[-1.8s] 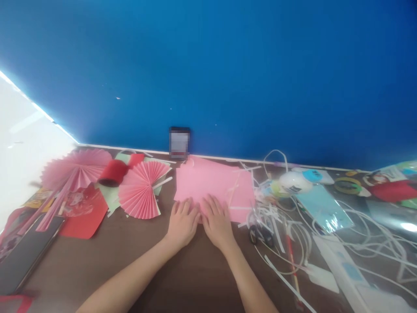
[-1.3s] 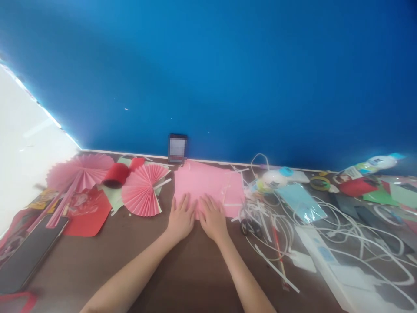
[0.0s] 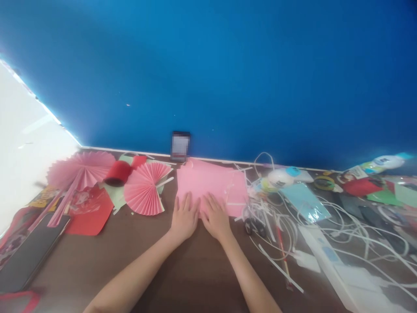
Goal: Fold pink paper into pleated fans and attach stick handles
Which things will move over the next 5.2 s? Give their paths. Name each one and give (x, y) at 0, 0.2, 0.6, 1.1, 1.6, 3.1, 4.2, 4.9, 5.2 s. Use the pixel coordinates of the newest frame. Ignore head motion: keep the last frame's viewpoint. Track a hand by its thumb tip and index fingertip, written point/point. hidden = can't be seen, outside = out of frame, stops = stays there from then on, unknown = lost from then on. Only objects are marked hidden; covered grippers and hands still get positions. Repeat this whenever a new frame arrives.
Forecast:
right hand: (204, 210)/(202, 196) (204, 211)/(202, 196) (219, 212)/(220, 198) (228, 214)/(224, 200) (208, 222)/(203, 219) (208, 217)/(203, 217) (213, 212)/(206, 210) (221, 211)/(213, 205) (215, 212)/(208, 207)

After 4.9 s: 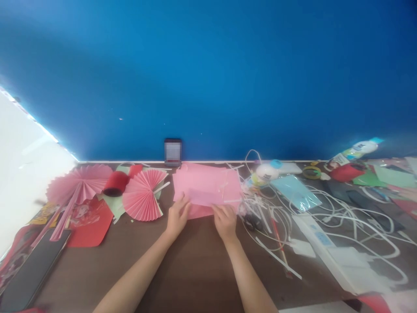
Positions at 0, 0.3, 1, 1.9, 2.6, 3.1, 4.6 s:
left hand: (189, 205)/(191, 196) (192, 205)/(190, 193) (192, 204)/(192, 195) (189, 202)/(180, 186) (184, 198)/(187, 197) (180, 196)/(184, 203) (188, 200)/(187, 203)
right hand: (217, 209)/(209, 204) (211, 211)/(203, 207) (215, 205)/(221, 196) (215, 203)/(214, 199) (218, 202)/(217, 206) (216, 202)/(215, 207) (209, 207)/(210, 214)

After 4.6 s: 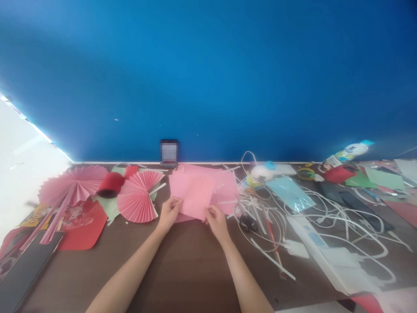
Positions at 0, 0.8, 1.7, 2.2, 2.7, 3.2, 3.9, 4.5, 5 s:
small pink paper sheet: (196, 198) (194, 200) (194, 207) (194, 205) stops
left hand: (183, 201)/(182, 204) (180, 199)/(182, 202) (181, 200)/(183, 196) (170, 198)/(173, 192) (189, 211)/(190, 210) (185, 206)/(184, 207) (188, 208)/(187, 208) (185, 206)/(185, 203) (187, 211)/(190, 206)
right hand: (204, 208)/(205, 215) (211, 206)/(208, 203) (206, 213)/(203, 208) (213, 209)/(207, 205) (204, 212)/(200, 214) (205, 209)/(205, 210) (206, 209)/(205, 210) (200, 214)/(198, 215) (202, 211)/(197, 206)

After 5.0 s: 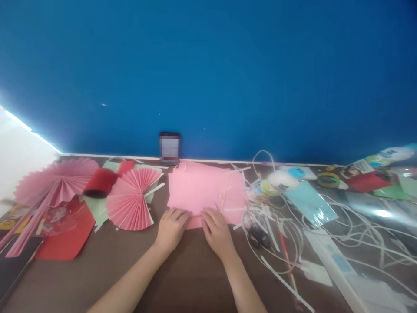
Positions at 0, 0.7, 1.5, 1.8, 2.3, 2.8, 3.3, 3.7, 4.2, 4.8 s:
left hand: (187, 218)/(190, 213) (185, 219)/(190, 210) (185, 220)/(190, 213) (188, 223)/(190, 212) (195, 231)/(193, 209) (190, 222)/(191, 209) (187, 218)/(189, 215) (191, 222)/(195, 217) stops
right hand: (204, 221)/(199, 213) (204, 220)/(197, 209) (204, 221)/(197, 209) (204, 220)/(197, 209) (199, 226)/(191, 214) (211, 220)/(207, 214) (203, 219)/(199, 217) (203, 222)/(197, 222) (205, 224)/(197, 220) (214, 218)/(206, 216)

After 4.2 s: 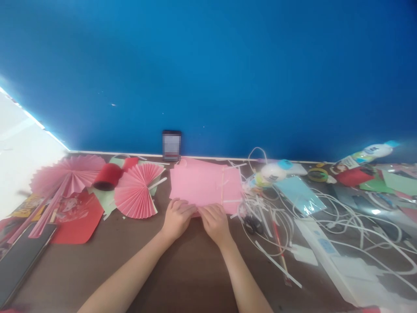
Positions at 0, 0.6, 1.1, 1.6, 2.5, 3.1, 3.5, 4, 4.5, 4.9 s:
right hand: (205, 212)/(197, 209) (213, 207)/(206, 205) (222, 206)/(213, 200) (224, 210)/(211, 201) (215, 202)/(213, 206) (217, 202)/(215, 208) (212, 204)/(214, 210) (214, 204)/(214, 208) (214, 204)/(213, 206) (208, 208)/(209, 203)

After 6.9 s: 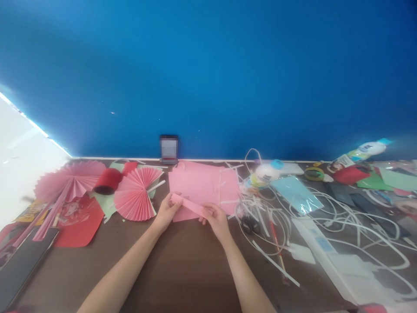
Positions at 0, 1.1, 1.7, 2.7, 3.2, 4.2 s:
small pink paper sheet: (192, 206) (193, 207) (196, 207) (198, 211) stops
left hand: (182, 200)/(180, 195) (179, 197)/(181, 196) (185, 204)/(188, 203) (192, 211)/(194, 210) (191, 212)/(194, 218) (194, 214)/(195, 219)
right hand: (203, 208)/(201, 205) (198, 219)/(201, 207) (207, 207)/(212, 214) (208, 206)/(211, 208) (208, 206)/(209, 205) (205, 206)/(204, 209)

